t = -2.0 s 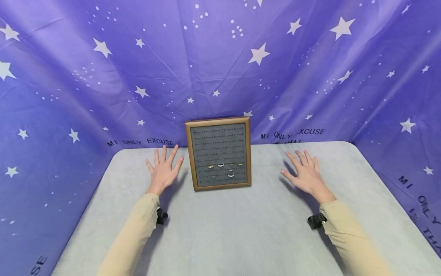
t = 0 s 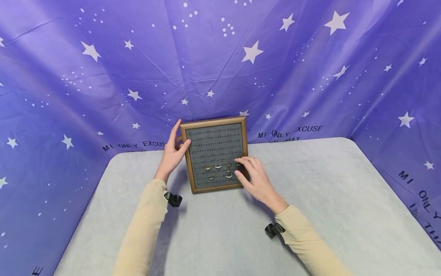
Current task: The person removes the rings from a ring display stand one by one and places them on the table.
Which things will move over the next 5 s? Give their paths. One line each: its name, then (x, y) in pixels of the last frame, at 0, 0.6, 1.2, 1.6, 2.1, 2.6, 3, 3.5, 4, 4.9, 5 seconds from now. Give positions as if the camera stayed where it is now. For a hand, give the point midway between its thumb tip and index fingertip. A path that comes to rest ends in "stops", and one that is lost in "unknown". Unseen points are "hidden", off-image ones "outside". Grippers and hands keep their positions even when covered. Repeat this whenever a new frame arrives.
gold ring: (208, 168) (208, 168) (208, 168) (207, 168) (207, 168) (215, 171) (224, 172) (243, 171) (256, 169) (266, 173) (267, 173)
left hand: (188, 130) (188, 138) stops
right hand: (239, 166) (222, 167) (210, 170) (209, 171) (210, 170) (218, 172) (227, 173) (246, 172) (260, 173) (271, 174) (272, 175)

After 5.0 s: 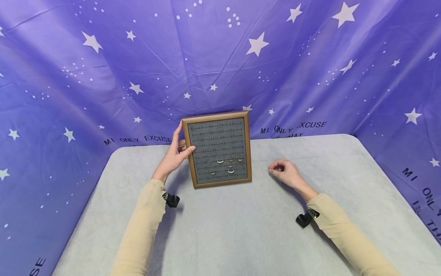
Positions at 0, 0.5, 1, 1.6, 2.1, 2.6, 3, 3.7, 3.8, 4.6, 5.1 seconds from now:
right hand: (274, 171) (277, 171) (277, 170) (266, 169) (250, 169) (234, 167) (227, 163) (222, 163) stops

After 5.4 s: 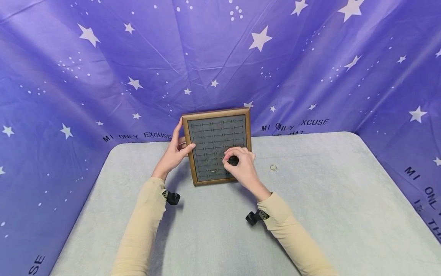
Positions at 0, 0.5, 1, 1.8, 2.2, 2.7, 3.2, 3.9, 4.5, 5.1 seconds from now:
silver ring: (224, 160) (228, 162) (234, 161) (254, 163) (264, 165) (277, 166) (282, 167) stops
right hand: (227, 161) (230, 163) (238, 163) (258, 164) (268, 166) (281, 167) (286, 168) (287, 168) (286, 165) (273, 163)

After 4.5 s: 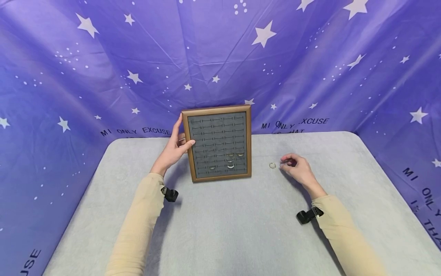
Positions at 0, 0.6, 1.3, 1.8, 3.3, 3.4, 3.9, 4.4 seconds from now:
thin gold ring: (231, 156) (231, 156) (231, 156) (231, 156) (231, 156) (231, 156) (235, 156) (244, 156)
right hand: (286, 163) (273, 161) (259, 156) (245, 156) (234, 157) (234, 158) (239, 158) (247, 156)

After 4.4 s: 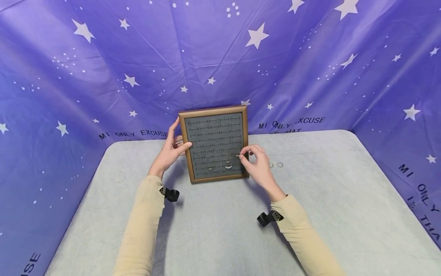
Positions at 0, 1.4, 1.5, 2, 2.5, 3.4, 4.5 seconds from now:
thin gold ring: (240, 156) (274, 157) (277, 157) (283, 160) (286, 163) (289, 165) hidden
right hand: (244, 156) (278, 157) (281, 158) (287, 161) (290, 164) (295, 165) (264, 158)

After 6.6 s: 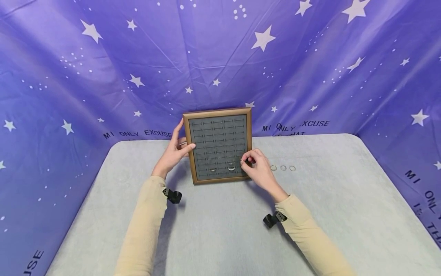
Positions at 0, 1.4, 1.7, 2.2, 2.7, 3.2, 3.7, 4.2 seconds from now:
gold ring: (242, 161) (262, 166) (268, 170) (274, 173) (275, 175) (276, 176) hidden hidden
right hand: (246, 162) (267, 170) (273, 171) (279, 175) (281, 177) (281, 178) (273, 171) (257, 167)

